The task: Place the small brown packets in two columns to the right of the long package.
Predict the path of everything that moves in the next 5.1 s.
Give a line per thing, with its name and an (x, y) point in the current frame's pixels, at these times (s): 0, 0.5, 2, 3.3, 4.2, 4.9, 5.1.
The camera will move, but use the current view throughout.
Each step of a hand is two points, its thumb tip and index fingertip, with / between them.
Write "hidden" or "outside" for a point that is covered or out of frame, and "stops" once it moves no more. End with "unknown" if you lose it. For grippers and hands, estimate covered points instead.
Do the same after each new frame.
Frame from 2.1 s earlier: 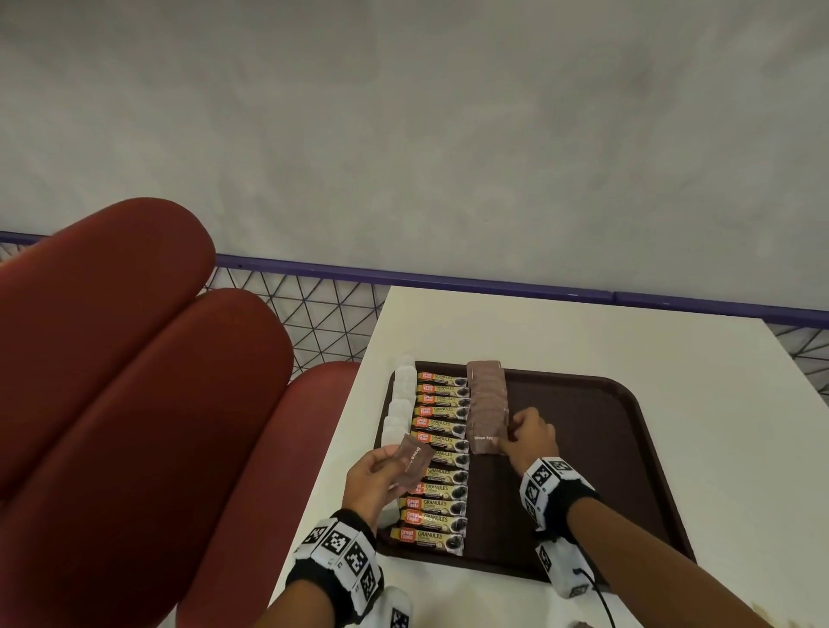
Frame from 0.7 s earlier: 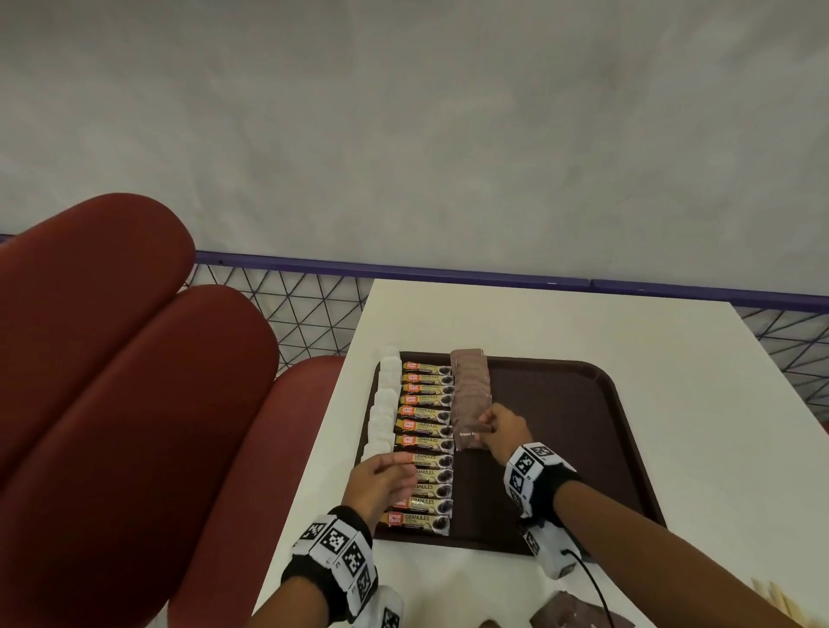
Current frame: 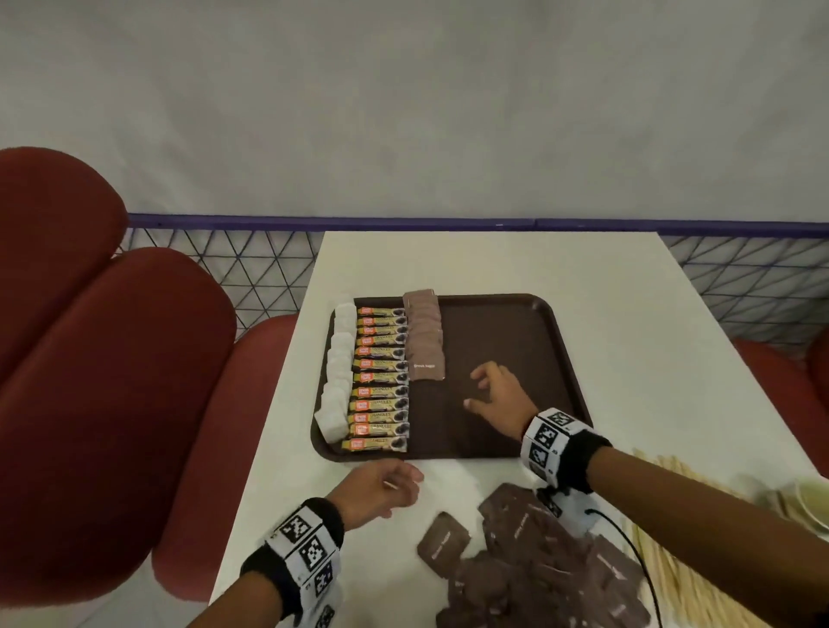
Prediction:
pile of brown sugar packets: (538, 570) (513, 598) (534, 567) stops
handful of brown sugar packets: hidden hidden (471, 520) (426, 493) (376, 464) (359, 466) (364, 465)
brown sugar packet: hidden hidden hidden hidden (452, 388) (423, 378) (424, 379)
left hand: (420, 495)/(424, 479) outside/(467, 513) (466, 553)/(453, 503) (438, 494)/(432, 464) (384, 452)/(384, 430) (368, 455)/(368, 433) (368, 457)/(368, 431)
right hand: (466, 402)/(473, 380) outside/(527, 505) (483, 531)/(473, 488) (449, 485)/(434, 452) (459, 387)/(463, 383) (436, 371)/(442, 365) (438, 366)/(449, 356)

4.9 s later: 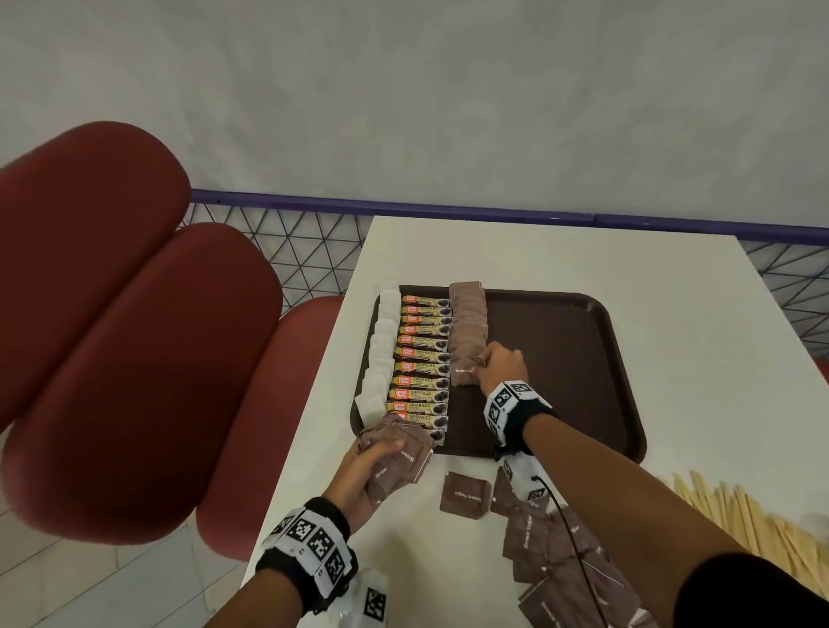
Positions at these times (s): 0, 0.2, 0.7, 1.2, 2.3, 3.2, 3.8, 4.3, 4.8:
handful of brown sugar packets: (396, 454) (401, 453) (419, 447) (412, 448) (391, 453) (410, 444) (387, 438) (392, 441) (400, 437)
brown sugar packet: hidden hidden hidden (465, 416) (467, 381) (469, 383) hidden hidden hidden
brown sugar packet: hidden hidden hidden hidden hidden (435, 438) (471, 392) stops
left hand: (407, 445)/(407, 422) (406, 447)/(407, 420) (433, 438)/(434, 418) (428, 436)/(429, 416) (401, 447)/(407, 422) (420, 429)/(425, 415) (397, 431)/(389, 406) (403, 434)/(398, 410) (423, 435)/(420, 413)
right hand: (478, 366)/(485, 360) (481, 361)/(493, 352) (442, 432)/(444, 400) (462, 407)/(463, 400) (472, 383)/(498, 369) (433, 436)/(450, 425) (479, 394)/(486, 390) (476, 391)/(504, 380) (443, 430)/(451, 419)

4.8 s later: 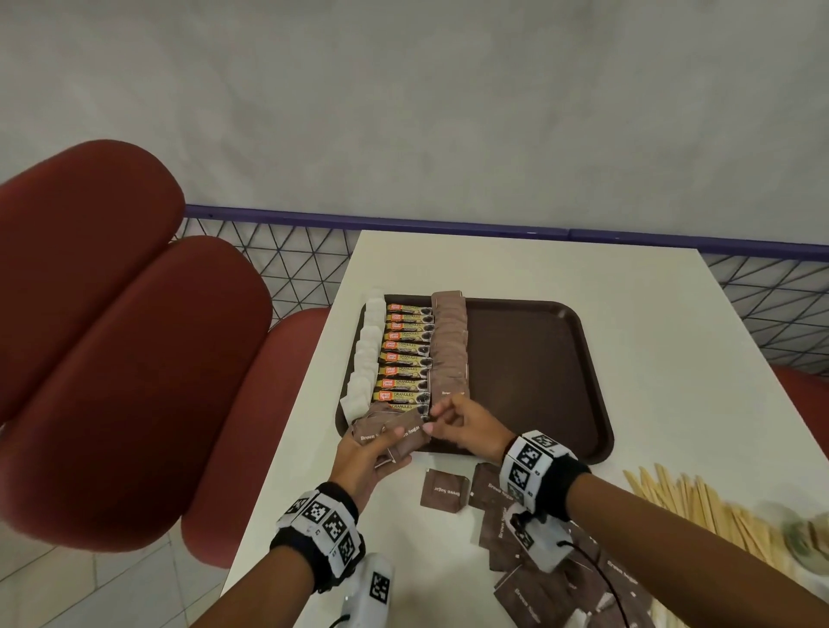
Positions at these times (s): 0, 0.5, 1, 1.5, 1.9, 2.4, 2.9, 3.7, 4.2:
brown sugar packet: (407, 434) (444, 397) (447, 398) (449, 396) (449, 396) (449, 396) hidden hidden hidden
brown sugar packet: hidden hidden hidden hidden hidden (417, 422) (454, 410) (444, 410) hidden
left hand: (404, 430)/(401, 411) (390, 431)/(391, 411) (377, 430)/(379, 409) (388, 430)/(379, 404) (402, 427)/(394, 406) (409, 427)/(407, 408) (374, 421)/(376, 403) (386, 421)/(376, 400) (391, 414)/(389, 403)
right hand: (423, 426)/(431, 416) (447, 405)/(457, 403) (456, 404)/(464, 400) (462, 399)/(476, 387) (415, 422)/(416, 406) (410, 423)/(421, 416) (454, 407)/(464, 402) (439, 398)/(450, 385) (406, 431)/(417, 413)

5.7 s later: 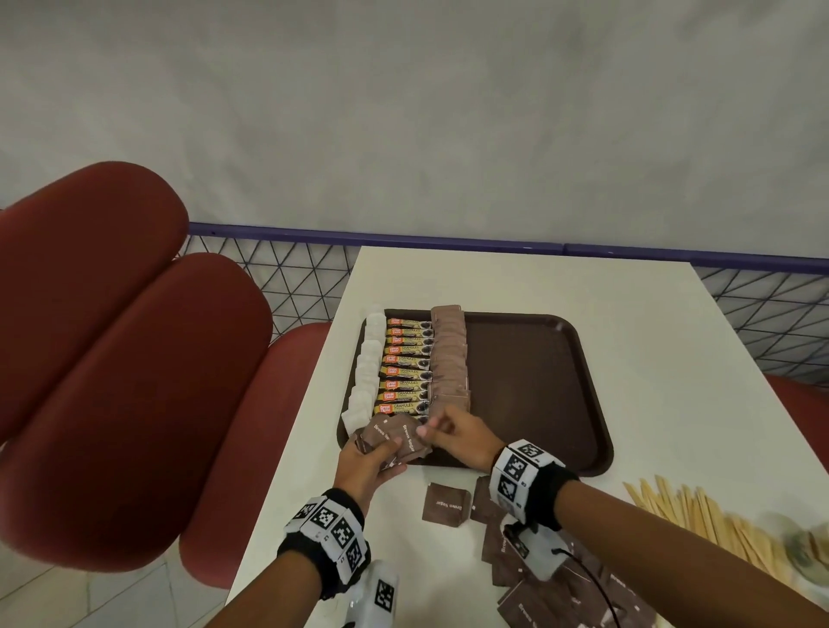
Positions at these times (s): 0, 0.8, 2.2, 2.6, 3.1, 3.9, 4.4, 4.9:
handful of brown sugar packets: (386, 438) (377, 445) (377, 449) (369, 448) hidden hidden hidden hidden
brown sugar packet: (409, 438) (453, 420) hidden hidden hidden hidden hidden hidden
brown sugar packet: hidden hidden (452, 405) (449, 426) (446, 426) hidden hidden hidden
brown sugar packet: hidden hidden hidden hidden (382, 443) (449, 418) (446, 426) (449, 429)
left hand: (400, 438)/(392, 420) (378, 437)/(379, 428) (386, 438)/(389, 430) (376, 445)/(378, 434) (384, 450)/(379, 429) (406, 442)/(405, 434) (395, 479)/(402, 467) (424, 507)/(431, 479)
right hand: (418, 430)/(429, 431) (464, 432)/(460, 421) (457, 408)/(456, 408) (454, 434)/(454, 422) (448, 430)/(457, 403) (456, 414)/(452, 412) (453, 431)/(451, 423) (456, 431)/(465, 407)

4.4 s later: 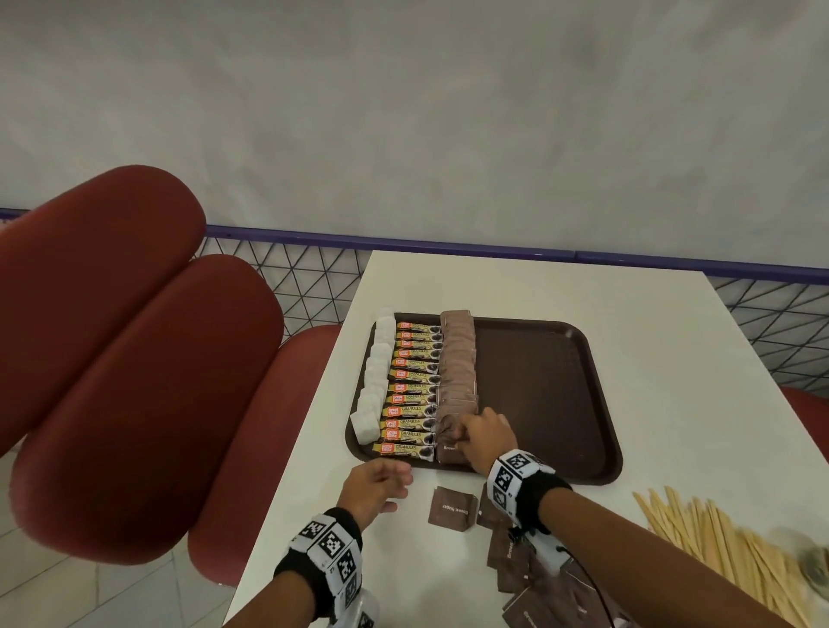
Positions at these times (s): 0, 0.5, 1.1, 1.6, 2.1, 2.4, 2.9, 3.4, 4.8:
pile of brown sugar packets: (547, 583) (547, 583) (564, 600) outside outside outside outside outside hidden
brown sugar packet: (452, 509) (453, 510) (486, 515) hidden hidden hidden hidden hidden hidden
handful of brown sugar packets: hidden hidden hidden (502, 530) (486, 527) (488, 509) (475, 463) (458, 453) (399, 414)
left hand: (402, 481)/(410, 470) (430, 511)/(437, 483) (503, 533)/(472, 478) (502, 574)/(481, 493) (488, 559)/(471, 487) (446, 526)/(457, 493) (444, 427)/(478, 446) (448, 413)/(484, 431) (401, 393)/(422, 400)
right hand: (461, 435)/(458, 428) (464, 436)/(473, 412) (546, 582)/(550, 505) (506, 585)/(518, 481) (484, 550)/(494, 503) (488, 533)/(492, 493) (461, 462)/(482, 433) (443, 450)/(462, 410) (505, 322)/(511, 319)

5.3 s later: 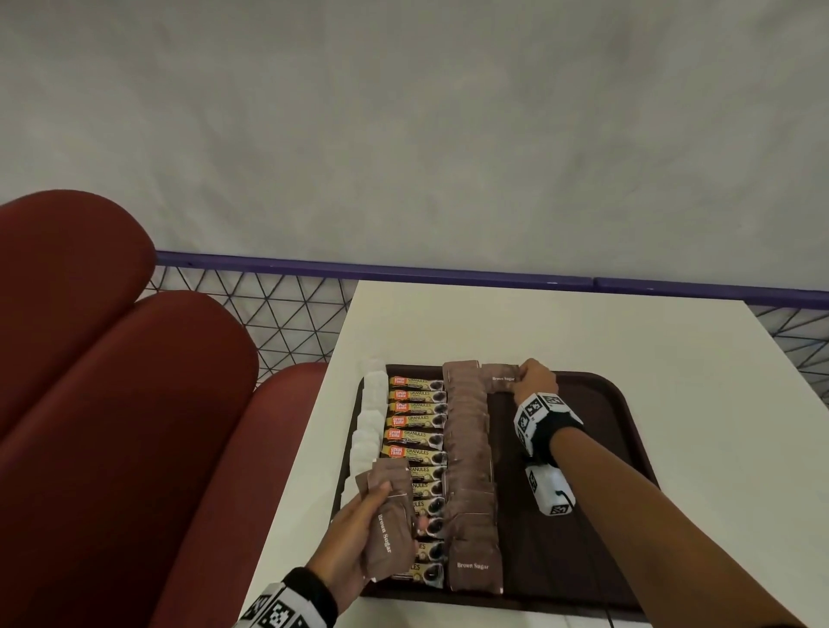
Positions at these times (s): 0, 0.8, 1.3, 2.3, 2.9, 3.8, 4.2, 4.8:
handful of brown sugar packets: (387, 518) (438, 521) (454, 528) (411, 508) (414, 489) (439, 499) (427, 480) (409, 478)
brown sugar packet: hidden hidden hidden hidden hidden (461, 471) (517, 401) (504, 400)
left hand: (393, 484)/(409, 479) (447, 496)/(453, 480) (465, 503)/(469, 489) (415, 472)/(430, 479) (409, 486)/(425, 468) (441, 493)/(443, 458) (427, 479)/(426, 454) (411, 466)/(412, 453)
right hand: (511, 384)/(519, 379) (462, 457)/(471, 455) (472, 470)/(476, 466) (527, 402)/(527, 390) (518, 390)/(525, 374) (464, 480)/(483, 473) (523, 408)/(525, 403) (514, 403)/(516, 398)

